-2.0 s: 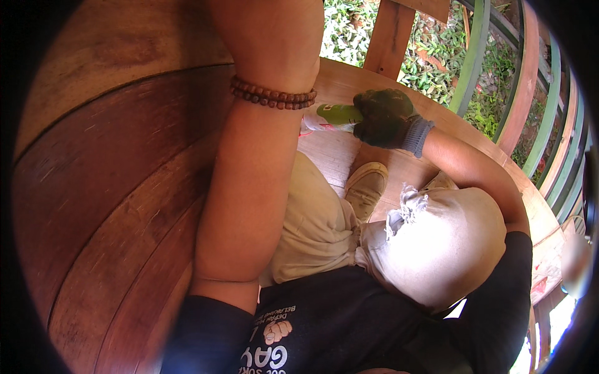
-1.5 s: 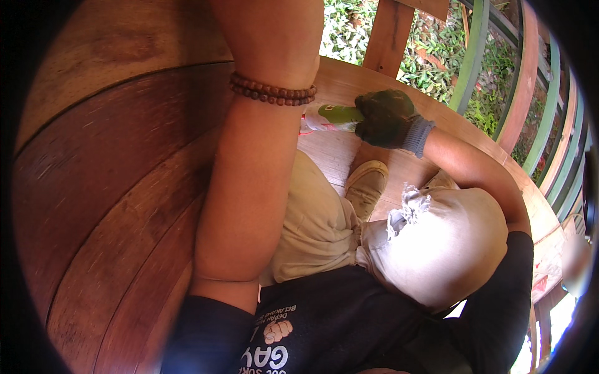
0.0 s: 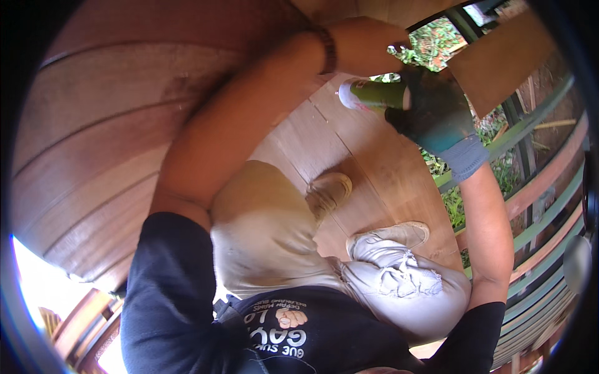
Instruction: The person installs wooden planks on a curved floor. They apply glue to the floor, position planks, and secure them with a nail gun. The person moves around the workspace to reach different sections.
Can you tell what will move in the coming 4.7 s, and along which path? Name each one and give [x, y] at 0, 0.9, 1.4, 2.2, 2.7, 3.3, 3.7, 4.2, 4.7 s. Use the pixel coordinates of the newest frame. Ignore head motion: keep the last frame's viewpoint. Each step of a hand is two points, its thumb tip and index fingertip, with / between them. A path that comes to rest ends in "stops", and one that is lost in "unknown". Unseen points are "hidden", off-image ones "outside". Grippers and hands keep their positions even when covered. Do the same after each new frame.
green and white glue bottle: [373, 94] [382, 85] [391, 76] [392, 87] [389, 86] [392, 87] [392, 85] [389, 89] [390, 91]
left hand: [407, 74]/[413, 52] [380, 99]/[380, 66] [385, 90]/[381, 63] [384, 99]/[387, 64] [380, 98]/[383, 72] [382, 90]/[384, 69] [383, 88]/[385, 68] [384, 92]/[383, 70] [386, 100]/[385, 74]
right hand: [399, 108]/[400, 70] [384, 104]/[379, 66] [383, 99]/[386, 77] [386, 102]/[388, 80] [384, 101]/[391, 80] [383, 96]/[392, 83] [386, 99]/[394, 83] [386, 101]/[393, 85] [387, 105]/[397, 86]

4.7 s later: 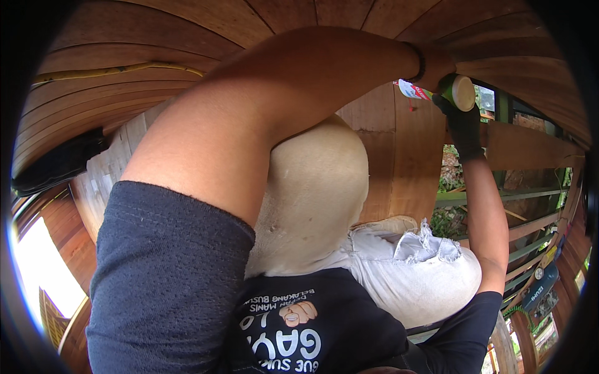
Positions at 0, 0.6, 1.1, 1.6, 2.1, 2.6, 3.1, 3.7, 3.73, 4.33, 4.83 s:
green and white glue bottle: [442, 90] [438, 95] [435, 97] [431, 101] [431, 106] [429, 107] [447, 83] [442, 88] [442, 88] [440, 90] [439, 85]
left hand: [438, 93]/[445, 77] [436, 99]/[444, 82] [435, 102]/[440, 87] [429, 106]/[436, 90] [428, 111]/[438, 94] [426, 113]/[438, 95] [445, 83]/[456, 70] [440, 83]/[450, 73] [440, 83]/[450, 73] [436, 85]/[453, 75] [439, 82]/[453, 68]
right hand: [435, 98]/[445, 90] [435, 103]/[443, 95] [434, 108]/[442, 99] [430, 111]/[438, 102] [430, 115]/[438, 104] [428, 116]/[436, 106] [438, 89]/[445, 83] [432, 93]/[441, 86] [431, 93]/[441, 86] [429, 93]/[439, 90] [433, 92]/[443, 86]

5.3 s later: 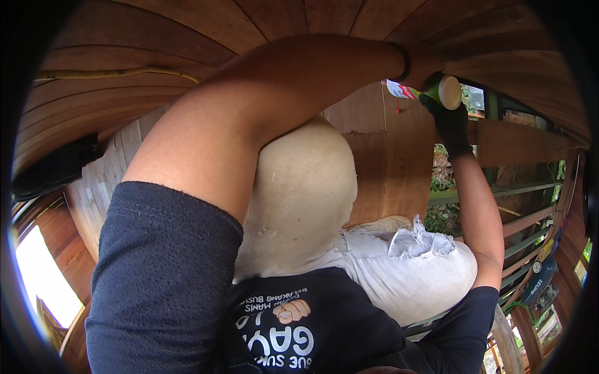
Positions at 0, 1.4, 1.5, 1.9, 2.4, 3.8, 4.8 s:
green and white glue bottle: [427, 90] [427, 89] [427, 87] [427, 84] [426, 90] [420, 115] [435, 267]
left hand: [427, 87]/[437, 73] [424, 86]/[437, 73] [426, 84]/[439, 70] [425, 80]/[439, 66] [427, 88]/[436, 70] [417, 110]/[425, 93] [403, 79]/[409, 74]
right hand: [424, 97]/[433, 90] [425, 96]/[432, 91] [423, 94]/[431, 89] [423, 91]/[432, 86] [424, 96]/[432, 92] [417, 122]/[429, 105] [438, 282]/[440, 274]

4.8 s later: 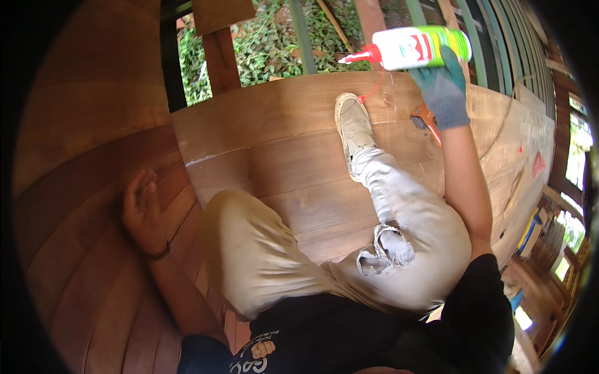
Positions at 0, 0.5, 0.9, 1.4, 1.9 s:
green and white glue bottle: [418, 48] [371, 111] [313, 101] [309, 100] [316, 101]
left hand: [149, 183]/[143, 170] [154, 99]/[158, 81] [186, 100]/[183, 93] [197, 96]/[196, 91] [190, 99]/[190, 95]
right hand: [443, 50]/[429, 38] [383, 116]/[383, 103] [319, 109]/[324, 94] [312, 106]/[322, 87] [317, 108]/[326, 92]

